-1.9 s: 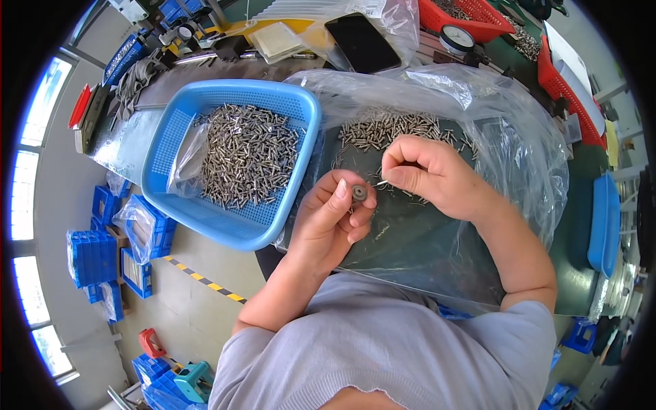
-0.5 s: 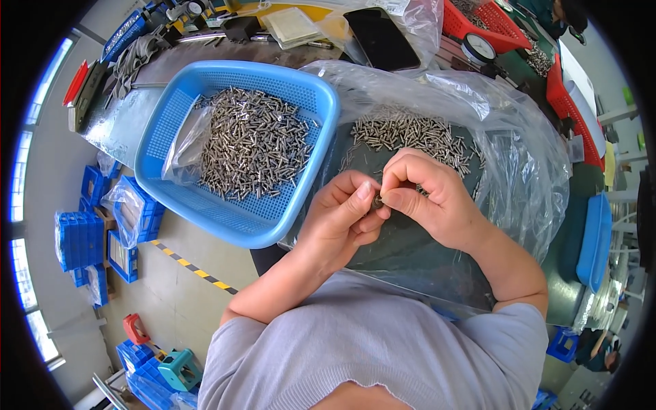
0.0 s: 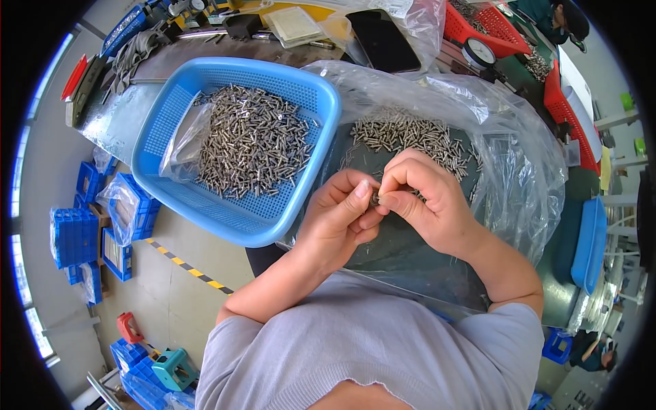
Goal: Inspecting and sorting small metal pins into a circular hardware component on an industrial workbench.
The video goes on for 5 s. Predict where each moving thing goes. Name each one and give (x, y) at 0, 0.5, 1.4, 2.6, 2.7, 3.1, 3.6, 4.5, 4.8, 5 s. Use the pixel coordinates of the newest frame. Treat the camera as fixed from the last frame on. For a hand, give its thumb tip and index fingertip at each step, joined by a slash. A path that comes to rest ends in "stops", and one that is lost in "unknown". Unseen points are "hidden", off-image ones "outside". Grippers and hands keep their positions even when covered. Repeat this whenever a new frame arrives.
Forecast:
round metal ring gauge: (374, 200) (373, 203) (358, 201) (374, 200) (374, 202) (374, 206) (373, 210) (371, 199) stops
small metal pin: hidden hidden hidden (386, 195) (381, 200) (377, 203) (375, 209) hidden hidden hidden
left hand: (361, 180)/(373, 188) (361, 184)/(372, 196) (334, 186)/(365, 192) (364, 194)/(373, 188) (360, 195)/(374, 188) (365, 199)/(375, 195) (366, 197)/(378, 201) (351, 186)/(371, 185) (359, 185)/(373, 189) (360, 186)/(372, 189)
right hand: (385, 196)/(393, 194) (377, 205)/(384, 188) (380, 178)/(381, 167) (398, 192)/(399, 187) (394, 197)/(395, 192) (387, 205)/(393, 195) (380, 211)/(387, 192) (409, 194)/(412, 186) (395, 200)/(399, 195) (391, 201)/(395, 195)

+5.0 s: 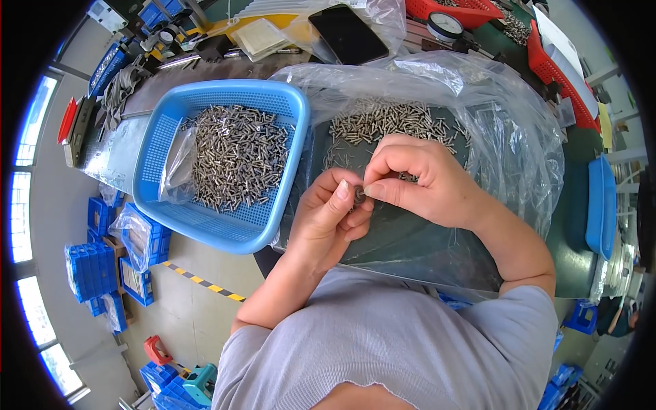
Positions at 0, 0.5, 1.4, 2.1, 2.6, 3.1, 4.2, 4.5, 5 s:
small metal pin: hidden hidden hidden hidden hidden (387, 166) (368, 188) (361, 196) hidden
right hand: (376, 191)/(379, 185) (372, 198)/(373, 181) (394, 169)/(399, 160) (404, 154)/(405, 149) (395, 173)/(398, 162) (400, 169)/(396, 158) (367, 201)/(372, 185) (373, 186)/(378, 174) (387, 168)/(389, 155)

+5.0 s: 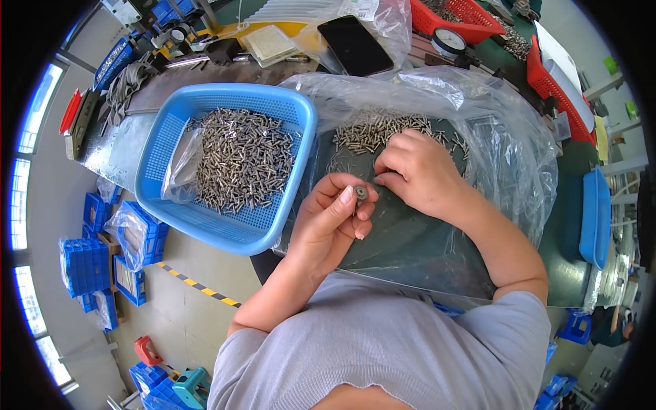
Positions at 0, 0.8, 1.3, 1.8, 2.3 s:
right hand: (386, 178)/(389, 166) (370, 205)/(373, 191) (380, 203)/(379, 192) (397, 172)/(395, 162) (402, 173)/(401, 164)

